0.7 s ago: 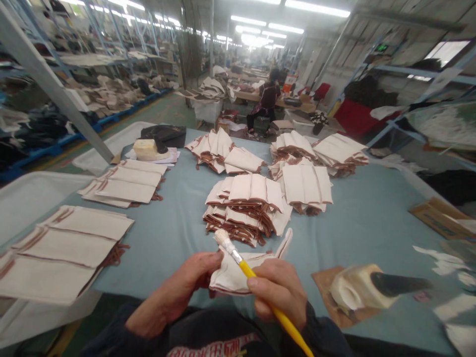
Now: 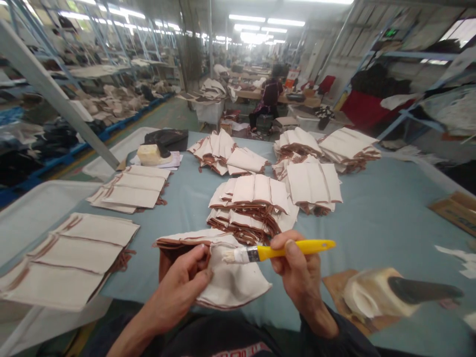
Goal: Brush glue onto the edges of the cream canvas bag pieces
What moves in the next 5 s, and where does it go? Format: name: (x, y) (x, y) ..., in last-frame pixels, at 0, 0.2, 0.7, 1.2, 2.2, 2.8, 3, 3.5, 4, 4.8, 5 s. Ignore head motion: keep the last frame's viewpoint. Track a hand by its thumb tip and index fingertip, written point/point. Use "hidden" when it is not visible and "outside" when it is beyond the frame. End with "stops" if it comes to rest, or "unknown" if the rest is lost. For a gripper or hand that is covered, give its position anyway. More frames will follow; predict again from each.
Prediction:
yellow-handled glue brush: (277, 252) (258, 245) (255, 260) (278, 295) (286, 329) (235, 246) (248, 243) (262, 254) (267, 263) (248, 341) (264, 340)
cream canvas bag piece with brown trim: (219, 270) (227, 282) (228, 296) (209, 272) (211, 277) (219, 290) (223, 296) (223, 284) (223, 290) (210, 260) (211, 266)
left hand: (221, 273)/(221, 264) (211, 281)/(222, 270) (212, 298)/(232, 264) (203, 297)/(213, 315) (207, 299)/(217, 316) (218, 323)/(239, 344) (209, 332)/(232, 345) (219, 271)/(214, 287) (215, 273)/(221, 281) (202, 284)/(207, 305) (201, 284)/(208, 303)
right hand: (287, 238)/(271, 249) (262, 233)/(249, 245) (253, 255)/(243, 259) (269, 284)/(258, 292) (274, 319)/(257, 322) (234, 246)/(225, 241) (245, 245)/(235, 241) (268, 259)/(251, 245) (254, 255)/(242, 261) (233, 331)/(228, 347) (249, 333)/(243, 350)

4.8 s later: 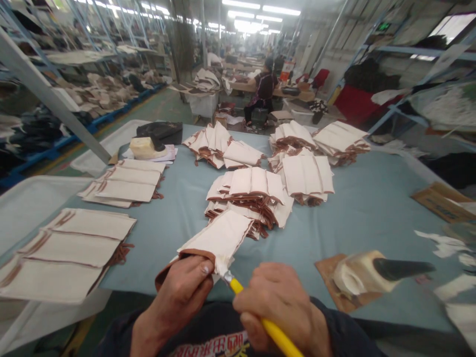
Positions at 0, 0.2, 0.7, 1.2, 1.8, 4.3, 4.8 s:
yellow-handled glue brush: (253, 309) (267, 307) (261, 287) (272, 245) (242, 222) hidden (260, 229)
cream canvas bag piece with brown trim: (212, 246) (213, 251) (216, 249) (218, 256) (220, 261) (224, 239) (212, 242)
left hand: (205, 267)/(210, 286) (204, 268)/(211, 284) (207, 265)/(212, 284) (206, 265)/(212, 281) (213, 279)/(225, 256) (208, 262)/(217, 278) (210, 259)/(219, 272)
right hand: (239, 301)/(234, 315) (253, 302)/(249, 317) (250, 277)/(240, 291) (268, 234)/(252, 244) (238, 220)/(229, 219) unknown

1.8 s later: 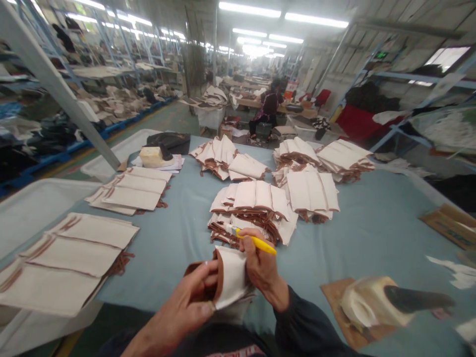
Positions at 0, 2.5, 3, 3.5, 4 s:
yellow-handled glue brush: (250, 239) hidden (270, 249) (259, 273) (275, 245)
cream canvas bag piece with brown trim: (227, 280) (232, 256) (218, 259) (233, 263) (206, 266)
left hand: (221, 301)/(232, 275) (215, 281)/(224, 299) (216, 277)/(226, 292) (219, 277)/(229, 284) (212, 267)/(219, 262)

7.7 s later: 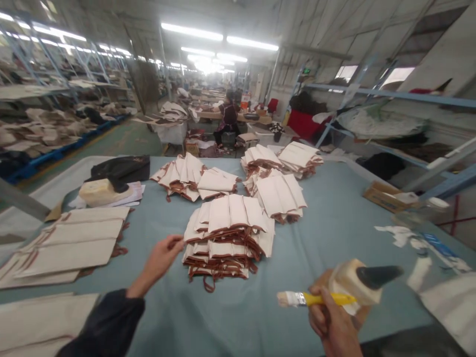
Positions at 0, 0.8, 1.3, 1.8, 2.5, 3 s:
yellow-handled glue brush: (317, 299) (339, 273) (299, 273) (312, 281) (305, 269) (346, 284)
cream canvas bag piece with brown trim: (237, 212) (228, 222) (208, 263) (207, 266) (212, 260) (238, 273)
left hand: (185, 238)/(183, 240) (222, 243)/(224, 243) (185, 268)/(184, 269) (180, 244)/(176, 243) (193, 237)/(190, 237) (228, 279)/(227, 279)
right hand: (321, 286)/(310, 294) (347, 263)/(331, 269) (304, 261)/(295, 270) (315, 267)/(305, 275) (307, 257)/(299, 265) (349, 268)/(336, 277)

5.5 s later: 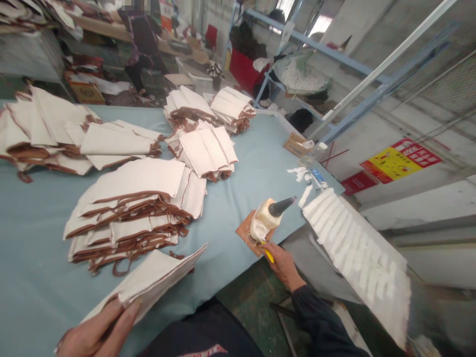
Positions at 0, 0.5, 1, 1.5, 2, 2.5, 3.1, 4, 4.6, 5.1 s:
yellow-handled glue brush: (266, 253) (229, 246) outside outside (130, 302) (139, 310) hidden (73, 341) outside outside
cream canvas bag piece with brown trim: hidden (123, 306) outside (49, 332) (56, 339) (71, 346) hidden outside outside outside
right hand: (262, 250)/(266, 248) (234, 230)/(231, 241) outside (65, 355)/outside (105, 293)/(123, 308) (130, 290)/(129, 310) unknown

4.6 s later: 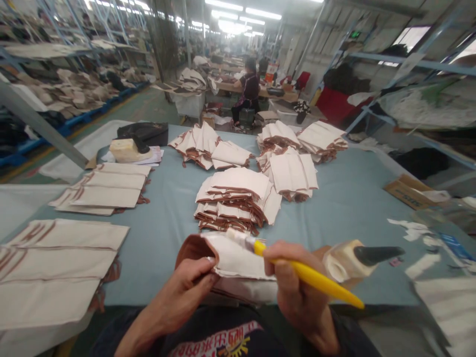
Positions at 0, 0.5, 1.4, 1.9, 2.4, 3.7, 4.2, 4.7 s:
yellow-handled glue brush: (289, 264) (273, 289) (274, 245) (264, 224) hidden (267, 203) (284, 263) (266, 281)
cream canvas bag piece with brown trim: (231, 263) (231, 249) (229, 242) (231, 241) (233, 245) (235, 249) (219, 261) (227, 246)
left hand: (220, 271)/(220, 293) (224, 267)/(222, 287) (221, 246)/(226, 254) (234, 238)/(242, 235) (230, 234)/(237, 235) (217, 260)/(212, 277) (214, 270)/(214, 286) (216, 264)/(218, 282)
right hand: (274, 251)/(261, 252) (262, 298)/(246, 299) (277, 239)/(257, 249) (276, 218)/(258, 226) unknown

